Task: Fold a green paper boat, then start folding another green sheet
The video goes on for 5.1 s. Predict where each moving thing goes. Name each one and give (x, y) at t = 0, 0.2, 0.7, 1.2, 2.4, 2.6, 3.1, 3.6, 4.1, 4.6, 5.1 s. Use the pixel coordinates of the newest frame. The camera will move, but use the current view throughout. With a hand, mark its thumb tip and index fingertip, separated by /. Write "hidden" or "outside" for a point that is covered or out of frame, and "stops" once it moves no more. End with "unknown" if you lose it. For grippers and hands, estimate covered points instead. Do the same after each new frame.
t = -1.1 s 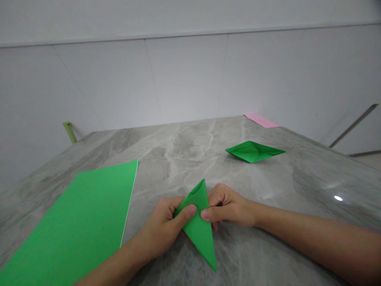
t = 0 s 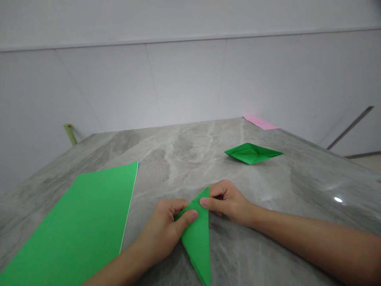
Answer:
green folded paper boat: (198, 230) (199, 226) (200, 230) (200, 228) (198, 214) (197, 213) (189, 198) (182, 194) (201, 221) (197, 230) (205, 220)
left hand: (200, 211)/(190, 231) (200, 211)/(192, 224) (202, 214)/(195, 235) (199, 212)/(186, 238) (196, 208)/(193, 231) (195, 206)/(193, 230) (190, 200)/(188, 216) (191, 199)/(192, 206) (204, 215)/(204, 234) (200, 210)/(194, 232) (207, 194)/(197, 211)
right hand: (200, 206)/(221, 216) (201, 195)/(221, 210) (206, 183)/(219, 204) (209, 182)/(216, 204) (197, 209)/(216, 218) (196, 208)/(215, 216) (195, 207)/(213, 212) (195, 213)/(203, 223) (198, 211)/(216, 221) (206, 186)/(215, 210) (204, 181)/(217, 201)

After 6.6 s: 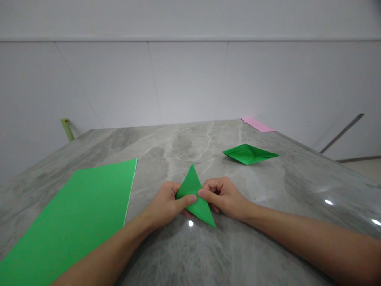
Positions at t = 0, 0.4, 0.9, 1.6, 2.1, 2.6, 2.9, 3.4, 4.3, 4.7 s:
green folded paper boat: (194, 195) (189, 188) (176, 173) (197, 199) (197, 200) (196, 200) (196, 199) (194, 198) (191, 181) (193, 183)
left hand: (203, 197)/(197, 208) (193, 186)/(191, 196) (185, 176)/(184, 180) (205, 207)/(193, 168) (205, 207)/(203, 172) (203, 207)/(202, 170) (203, 206)/(202, 171) (201, 202)/(203, 170) (184, 185)/(190, 170) (184, 188)/(195, 181)
right hand: (196, 193)/(207, 204) (193, 197)/(202, 207) (201, 193)/(209, 203) (196, 194)/(201, 197) (196, 197)/(196, 180) (197, 200)/(195, 182) (196, 199)/(195, 182) (198, 196)/(196, 183) (204, 178)/(197, 174) (207, 183)/(197, 181)

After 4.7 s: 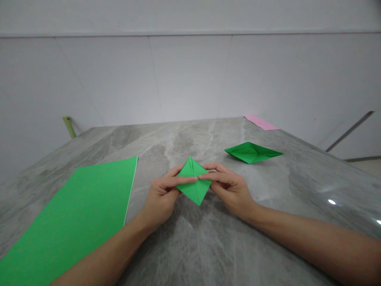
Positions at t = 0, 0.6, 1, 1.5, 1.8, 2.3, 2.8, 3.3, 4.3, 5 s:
green folded paper boat: (194, 181) (198, 183) (200, 186) (196, 187) (194, 189) (195, 193) (196, 190) (197, 190) (194, 184) (194, 189)
left hand: (185, 187)/(196, 179) (196, 189)/(192, 162) (200, 193)/(199, 175) (194, 181)/(192, 177) (189, 175)/(186, 173) (199, 186)/(201, 189) (196, 182)/(198, 187) (199, 185)/(199, 199) (195, 181)/(199, 183) (192, 182)/(190, 193)
right hand: (208, 181)/(199, 179) (200, 193)/(208, 168) (194, 203)/(194, 200) (194, 199)/(194, 208) (193, 201)/(196, 215) (194, 197)/(196, 213) (195, 197)/(196, 210) (193, 200)/(195, 212) (197, 190)/(195, 185) (197, 195)/(193, 199)

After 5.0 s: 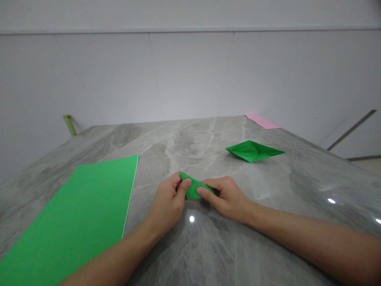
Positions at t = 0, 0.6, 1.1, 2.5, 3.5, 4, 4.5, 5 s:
green folded paper boat: (195, 188) (195, 202) (194, 199) (193, 175) (197, 186) (198, 191) stops
left hand: (193, 180)/(191, 191) (188, 170)/(188, 192) (186, 164)/(185, 187) (198, 184)/(199, 171) (199, 188)/(207, 180) (199, 188)/(203, 181) (199, 188)/(204, 184) (200, 189)/(205, 187)
right hand: (198, 193)/(194, 197) (196, 210)/(215, 221) (191, 209)/(200, 221) (199, 192)/(197, 200) (203, 182)/(204, 183) (206, 182)/(208, 185) stops

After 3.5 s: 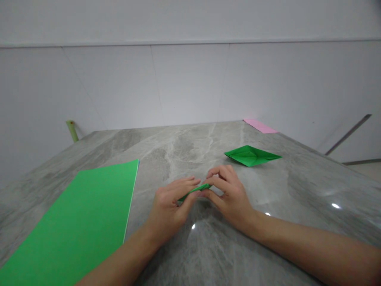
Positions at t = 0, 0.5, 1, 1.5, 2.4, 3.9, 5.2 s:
green folded paper boat: (196, 191) (197, 195) (198, 196) (197, 196) (198, 197) (198, 200) (197, 202)
left hand: (198, 192)/(206, 184) (198, 193)/(202, 186) (198, 192)/(203, 189) (199, 194)/(203, 191) (199, 194)/(205, 193) (203, 200)/(198, 194) (199, 195)/(204, 197)
right hand: (201, 187)/(202, 187) (205, 187)/(207, 190) (204, 189)/(206, 190) (206, 189)/(207, 191) (208, 189)/(209, 193) (208, 190)/(210, 196) (205, 195)/(201, 194)

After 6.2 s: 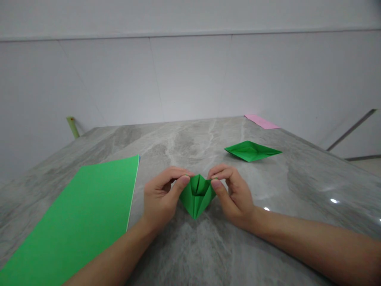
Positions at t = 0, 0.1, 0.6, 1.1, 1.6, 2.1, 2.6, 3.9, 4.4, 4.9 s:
green folded paper boat: (196, 195) (196, 192) (187, 174) (189, 179) (191, 184) (194, 174) (194, 170) (195, 203) (192, 196) (196, 202)
left hand: (189, 176)/(194, 179) (185, 172)/(190, 175) (155, 158)/(163, 161) (160, 161)/(164, 166) (166, 162)/(172, 167) (184, 166)/(179, 165) (175, 160)/(171, 166) (203, 189)/(196, 204) (196, 182)/(200, 195) (199, 189)/(196, 201)
right hand: (215, 182)/(213, 182) (216, 179)/(215, 180) (221, 164)/(218, 168) (218, 166)/(219, 169) (197, 199)/(193, 168) (210, 167)/(199, 162) (215, 160)/(206, 171) (200, 184)/(203, 191) (200, 183)/(199, 195) (200, 183)/(200, 198)

